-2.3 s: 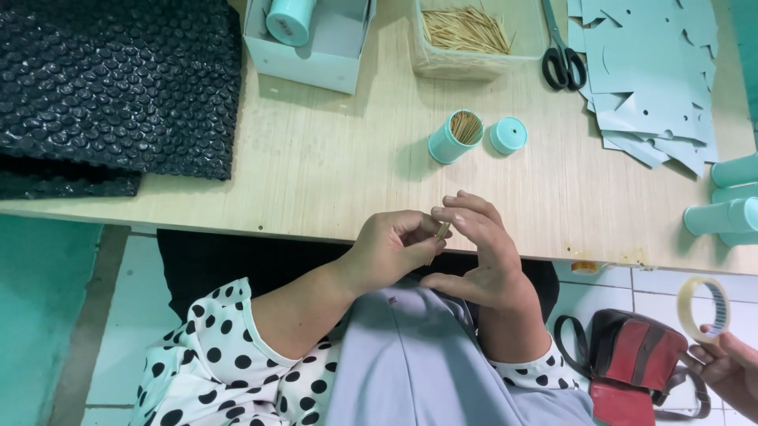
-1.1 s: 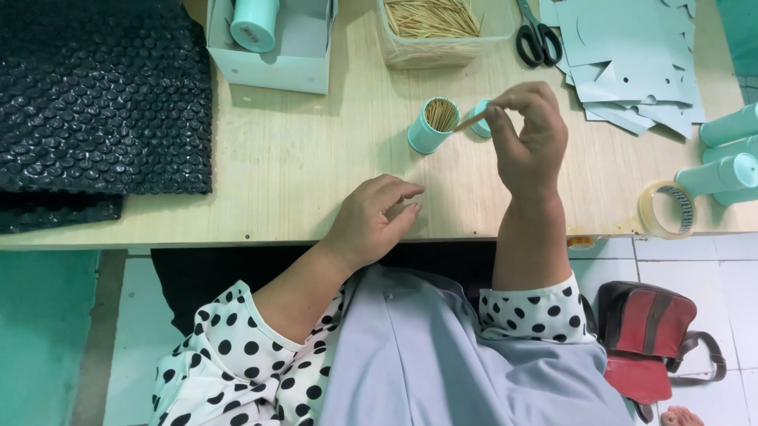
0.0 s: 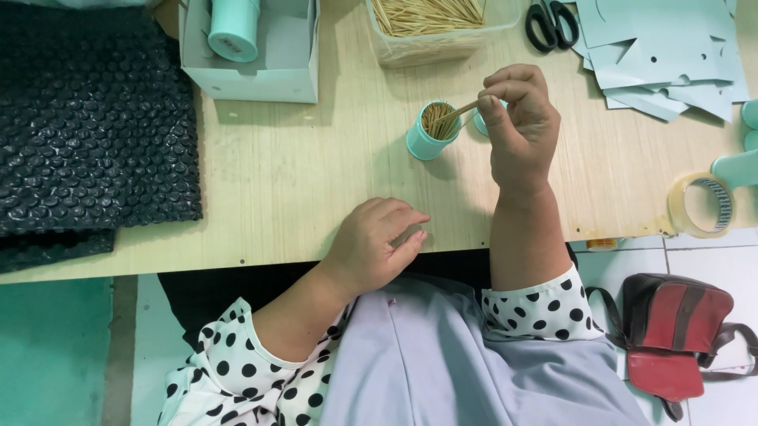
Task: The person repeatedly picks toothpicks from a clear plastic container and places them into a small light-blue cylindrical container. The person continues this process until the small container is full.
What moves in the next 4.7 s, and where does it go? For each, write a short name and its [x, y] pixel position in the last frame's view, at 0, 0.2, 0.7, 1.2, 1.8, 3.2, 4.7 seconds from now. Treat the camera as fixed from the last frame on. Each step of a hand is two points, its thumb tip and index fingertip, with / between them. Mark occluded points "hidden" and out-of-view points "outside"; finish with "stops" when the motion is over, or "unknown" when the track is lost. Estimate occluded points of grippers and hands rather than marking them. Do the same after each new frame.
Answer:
small bunch of toothpicks: [459, 111] [453, 110] [441, 115] hidden hidden hidden hidden
left hand: [420, 233]/[425, 221] [421, 233]/[426, 221] [421, 232]/[426, 220] [424, 231]/[427, 220] outside outside [395, 80]/[397, 88]
right hand: [485, 97]/[485, 99] [478, 97]/[476, 99] [449, 110]/[452, 111] [447, 110]/[446, 106] outside [468, 9]/[473, 21] [396, 156]/[413, 54]

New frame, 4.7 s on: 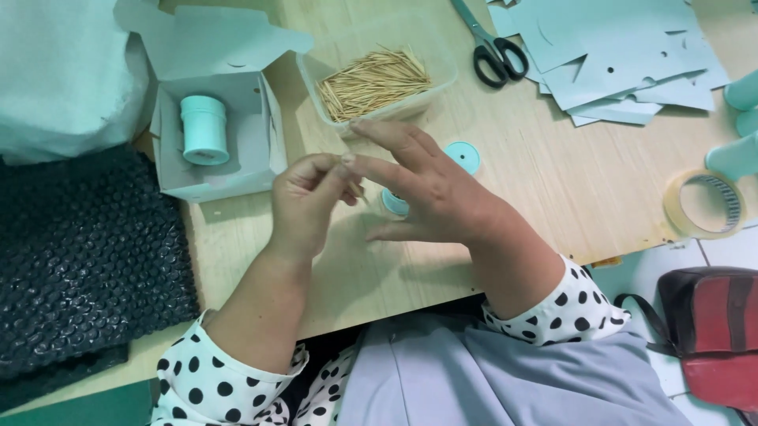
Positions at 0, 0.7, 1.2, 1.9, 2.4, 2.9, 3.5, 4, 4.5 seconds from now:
small bunch of toothpicks: [358, 189] [372, 208] [370, 198] [377, 190] hidden hidden hidden hidden hidden
left hand: [347, 164]/[351, 169] [374, 189]/[374, 202] [379, 189]/[379, 191] [387, 192]/[389, 196] [404, 201]/[397, 160] [410, 206]/[394, 140] [375, 131]/[382, 110] [353, 91]/[366, 84] [352, 89]/[364, 80]
right hand: [357, 237]/[340, 160] [358, 242]/[338, 171] [354, 228]/[343, 168] [374, 180]/[376, 181] [415, 155]/[418, 156] [407, 172]/[402, 179] [406, 85]/[403, 84] [393, 86]/[391, 85] [400, 86]/[398, 95]

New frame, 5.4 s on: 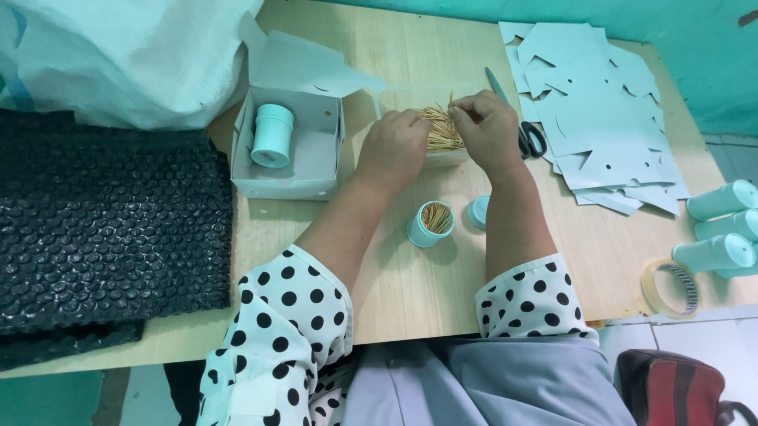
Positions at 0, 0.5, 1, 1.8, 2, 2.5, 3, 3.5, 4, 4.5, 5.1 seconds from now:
small bunch of toothpicks: [451, 106] [468, 127] [431, 181] [432, 187] [431, 190] [421, 178] [416, 184] [420, 182] [447, 214] [441, 214] hidden
left hand: [424, 126]/[419, 135] [447, 135]/[447, 127] [438, 189]/[440, 188] [425, 200]/[431, 199] [425, 201]/[430, 202] [421, 192]/[423, 194] [427, 192]/[426, 188] [429, 190]/[431, 187] [447, 222]/[454, 218] [435, 194]/[447, 194] [430, 205]/[438, 205]
right hand: [454, 111]/[452, 109] [471, 110]/[466, 115] [436, 167]/[434, 171] [442, 179]/[438, 169] [443, 176]/[441, 175] [473, 131]/[477, 114] [404, 219]/[414, 159] [422, 216]/[441, 151] [447, 206]/[449, 202] [454, 200]/[454, 201] [457, 202]/[452, 198]

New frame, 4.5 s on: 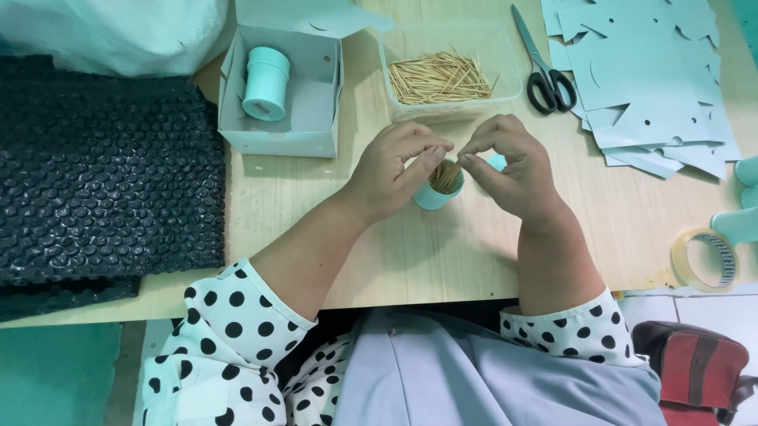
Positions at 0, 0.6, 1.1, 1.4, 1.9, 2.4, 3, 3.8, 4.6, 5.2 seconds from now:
small bunch of toothpicks: hidden hidden hidden hidden hidden hidden hidden [457, 33] [445, 22] [433, 106]
left hand: [441, 145]/[455, 145] [436, 160]/[446, 159] [421, 164]/[438, 170] [421, 163]/[437, 168] [445, 72]/[454, 70] [431, 71]/[413, 85] [428, 75]/[416, 84] [440, 29]/[437, 2] [439, 8]/[440, 20] [439, 107]/[438, 115]
right hand: [464, 154]/[464, 155] [467, 156]/[461, 152] [457, 167]/[456, 164] [460, 164]/[458, 160] [471, 68]/[467, 74] [455, 85]/[443, 94] [465, 85]/[445, 83] [456, 42]/[456, 46] [462, 39]/[461, 19] [439, 131]/[438, 140]

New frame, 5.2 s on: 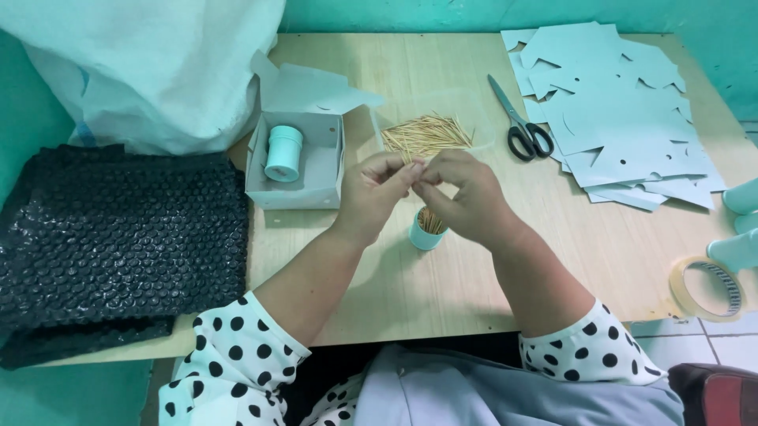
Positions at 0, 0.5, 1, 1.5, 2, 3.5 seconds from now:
small bunch of toothpicks: [412, 163] [413, 218] [409, 227] [416, 221] [434, 215] hidden
left hand: [417, 164]/[418, 170] [419, 221]/[420, 224] [421, 220]/[423, 221] [421, 226]/[422, 229] [433, 223]/[437, 207] [422, 184]/[426, 179]
right hand: [419, 182]/[418, 190] [403, 253]/[410, 189] [398, 246]/[401, 203] [419, 220]/[414, 212] [440, 207]/[440, 206] [442, 178]/[440, 173]

